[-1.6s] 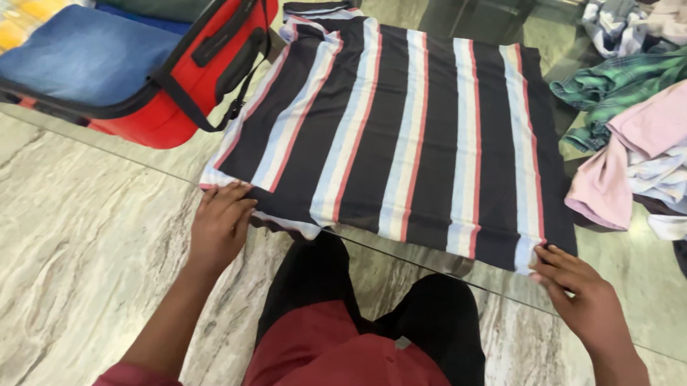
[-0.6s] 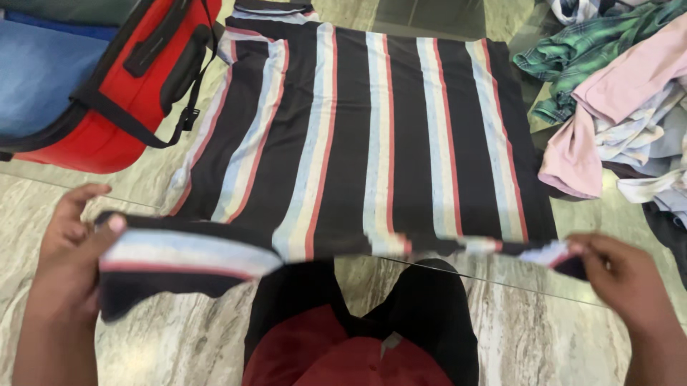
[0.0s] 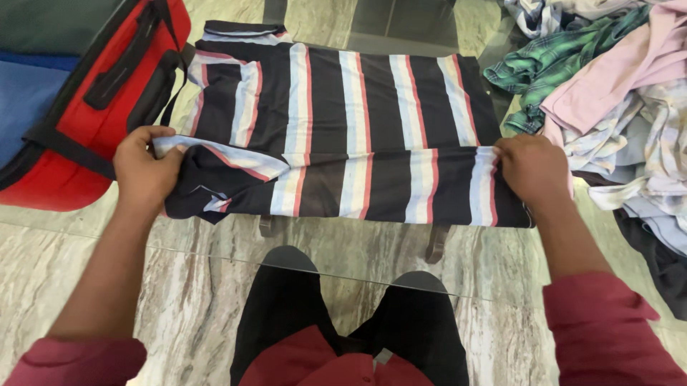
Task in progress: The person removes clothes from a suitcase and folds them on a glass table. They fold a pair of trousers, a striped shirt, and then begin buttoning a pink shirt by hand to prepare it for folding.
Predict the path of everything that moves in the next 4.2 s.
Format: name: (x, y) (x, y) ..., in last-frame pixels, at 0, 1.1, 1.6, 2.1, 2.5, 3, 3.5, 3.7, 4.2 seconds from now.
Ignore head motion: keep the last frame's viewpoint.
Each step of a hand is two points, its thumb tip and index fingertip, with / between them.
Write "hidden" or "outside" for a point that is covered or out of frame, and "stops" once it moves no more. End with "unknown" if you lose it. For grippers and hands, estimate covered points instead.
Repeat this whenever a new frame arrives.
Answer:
black striped polo shirt: (349, 134) (341, 129) (340, 143) (345, 183) (344, 183) (355, 175) (356, 180) (352, 167) (345, 189)
left hand: (181, 149)/(171, 135) (309, 184)/(299, 147) (273, 173)/(259, 136) (266, 216)/(252, 174) (277, 113)/(266, 98) (257, 79)/(253, 53) (259, 69)/(253, 56) (234, 59)/(234, 41) (177, 161)/(201, 131)
right hand: (504, 150)/(498, 148) (498, 183)/(499, 161) (466, 185)/(478, 154) (480, 224)/(489, 193) (435, 131)/(443, 107) (479, 99)/(484, 81) (488, 81)/(487, 78) (506, 82)/(503, 75) (518, 162)/(516, 153)

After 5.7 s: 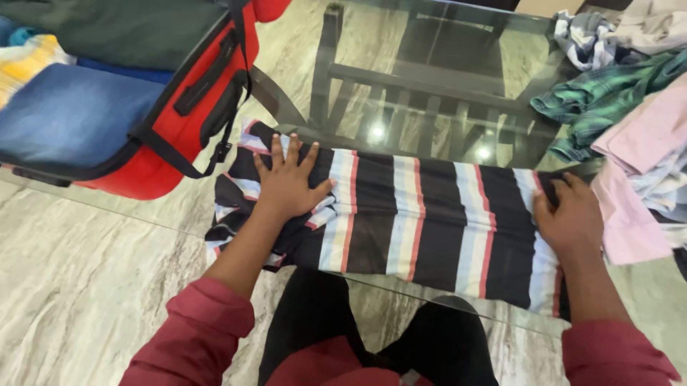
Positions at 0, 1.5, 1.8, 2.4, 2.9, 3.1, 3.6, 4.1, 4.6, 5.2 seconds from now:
black striped polo shirt: (392, 220) (380, 215) (369, 216) (360, 211) (357, 212) (357, 213) (357, 211) (352, 204) (350, 203) (346, 208)
left hand: (330, 184)/(310, 143) (345, 183)/(325, 143) (343, 185)/(326, 144) (340, 185)/(322, 145) (340, 184)/(322, 145) (340, 184)/(322, 145) (339, 186)/(323, 146) (473, 215)/(482, 193) (493, 212)/(481, 168) (478, 190)/(465, 179)
right hand: (539, 194)/(555, 181) (559, 218)/(588, 211) (483, 217)/(476, 197) (479, 275)/(493, 229) (425, 279)/(434, 271) (440, 247)/(462, 213) (429, 253)/(453, 215) (422, 255)/(446, 219) (424, 258)/(450, 225) (484, 289)/(509, 276)

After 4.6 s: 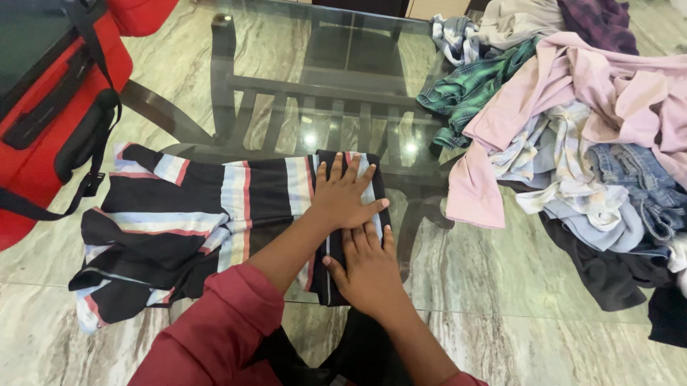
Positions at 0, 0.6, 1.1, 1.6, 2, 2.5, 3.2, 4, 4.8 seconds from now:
black striped polo shirt: (247, 220) (241, 226) (266, 223) (294, 215) (300, 232) (296, 226) (301, 230) (314, 226) (308, 231)
left hand: (386, 203)/(372, 164) (369, 185)/(357, 177) (409, 179)/(398, 177) (347, 157)/(351, 156) (319, 185)/(320, 154) (349, 187)/(351, 166) (361, 193)/(354, 156) (407, 206)/(395, 196) (275, 195)/(273, 187)
right hand: (327, 260)/(347, 223) (383, 278)/(404, 259) (417, 263)/(422, 257) (365, 279)/(359, 259) (328, 296)/(316, 278) (338, 250)/(340, 237) (329, 312)/(336, 269) (395, 265)/(407, 259) (282, 309)/(273, 289)

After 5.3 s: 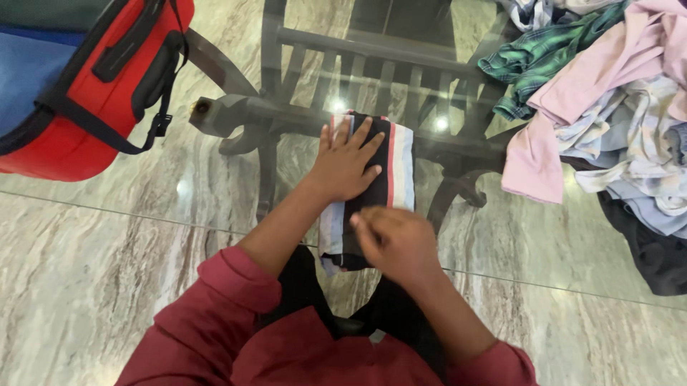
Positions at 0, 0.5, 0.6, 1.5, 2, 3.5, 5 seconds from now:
black striped polo shirt: (368, 191) (374, 186) (374, 188) (375, 189) (377, 181) (356, 190) (142, 39)
left hand: (376, 171)/(379, 135) (393, 146)/(399, 115) (393, 146)/(398, 115) (351, 171)/(357, 166) (307, 162)/(339, 173) (290, 172)/(278, 147) (6, 46)/outside
right hand: (352, 222)/(363, 221) (345, 225)/(362, 182) (345, 234)/(358, 192) (394, 186)/(424, 189) (377, 161)/(388, 124) (406, 183)/(425, 155) (209, 6)/outside

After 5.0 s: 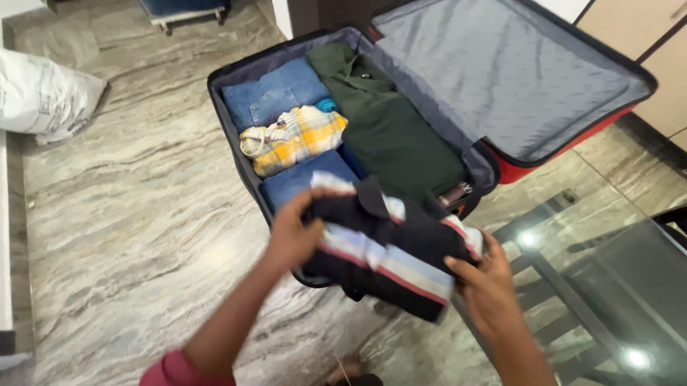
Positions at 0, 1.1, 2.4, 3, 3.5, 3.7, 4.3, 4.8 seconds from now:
black striped polo shirt: (389, 247) (343, 213) stops
left hand: (317, 225)/(335, 195) (476, 304)/(487, 295) outside outside outside outside outside outside
right hand: (451, 261)/(473, 228) outside outside outside outside outside outside outside

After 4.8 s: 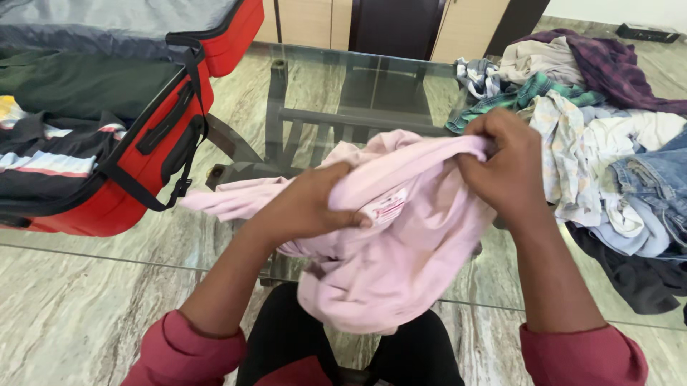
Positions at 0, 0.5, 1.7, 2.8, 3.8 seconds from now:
pink button-up shirt: (381, 231) (341, 252) (363, 225) (367, 242) (365, 247)
left hand: (367, 220)/(359, 179) (203, 268)/(207, 267) (349, 69)/(345, 63) (378, 162)/(378, 157) (378, 163)/(377, 160)
right hand: (463, 154)/(468, 142) (484, 271)/(455, 222) (469, 77)/(469, 84) (388, 162)/(394, 152) (384, 163)/(384, 155)

